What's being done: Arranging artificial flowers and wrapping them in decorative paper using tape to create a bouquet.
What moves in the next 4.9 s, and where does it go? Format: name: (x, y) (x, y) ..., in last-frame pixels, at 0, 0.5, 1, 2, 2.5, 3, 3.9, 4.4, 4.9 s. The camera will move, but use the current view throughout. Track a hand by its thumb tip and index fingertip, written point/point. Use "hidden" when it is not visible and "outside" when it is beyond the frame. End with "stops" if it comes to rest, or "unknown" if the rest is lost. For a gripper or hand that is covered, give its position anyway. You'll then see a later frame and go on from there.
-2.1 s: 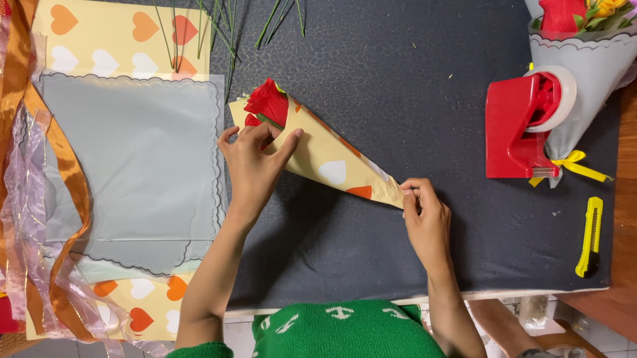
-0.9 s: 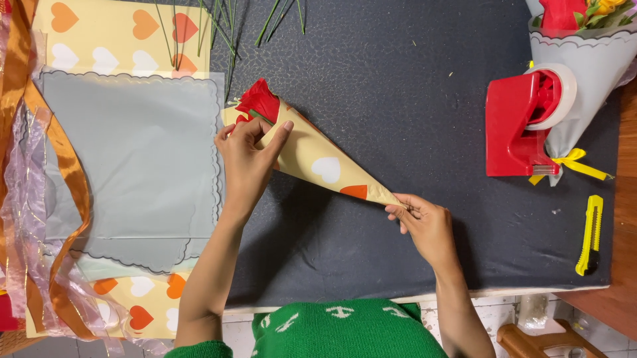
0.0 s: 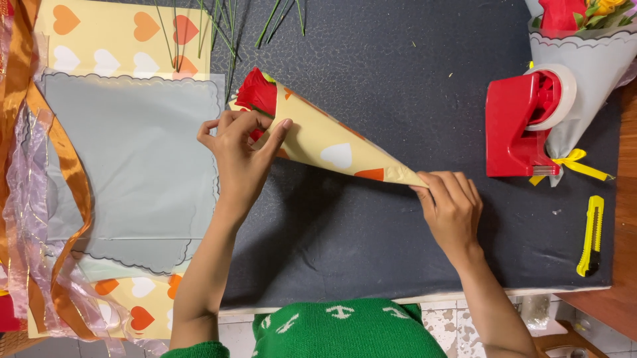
flower bouquet in yellow heart-patterned paper: (317, 137) (316, 153) (317, 154) (307, 183) stops
strip of clear tape: hidden hidden hidden hidden hidden hidden (554, 172) (512, 177) (406, 182)
left hand: (290, 122)/(273, 133) (295, 194)/(277, 193) (307, 194)/(299, 175) (389, 197)/(401, 185) (385, 195)/(400, 190) (384, 193)/(394, 190) (381, 192)/(392, 190) (382, 193)/(391, 190) (388, 198)/(395, 190)
right hand: (412, 183)/(417, 177) (418, 184)/(412, 179) (418, 190)/(411, 178) (418, 192)/(410, 182) (417, 196)/(410, 185) (573, 171)/(566, 162) (558, 177)/(550, 181) (512, 183)/(507, 183) (410, 185)/(414, 166)

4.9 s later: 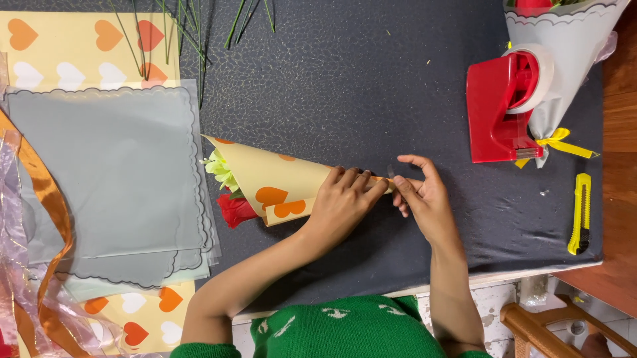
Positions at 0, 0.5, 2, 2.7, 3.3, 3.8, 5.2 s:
flower bouquet in yellow heart-patterned paper: (292, 183) (292, 183) (291, 180) (292, 180) (290, 186) (287, 197) (298, 170)
left hand: (374, 192)/(381, 183) (374, 193)/(376, 183) (370, 192)/(379, 182) (369, 191)/(377, 182) (374, 194)/(383, 175) (370, 205)/(384, 188) (225, 123)/(231, 117)
right hand: (395, 178)/(398, 158) (384, 176)/(389, 171) (401, 179)/(393, 166) (387, 192)/(385, 179) (382, 201)/(386, 184) (387, 205)/(382, 183) (393, 195)/(384, 183)

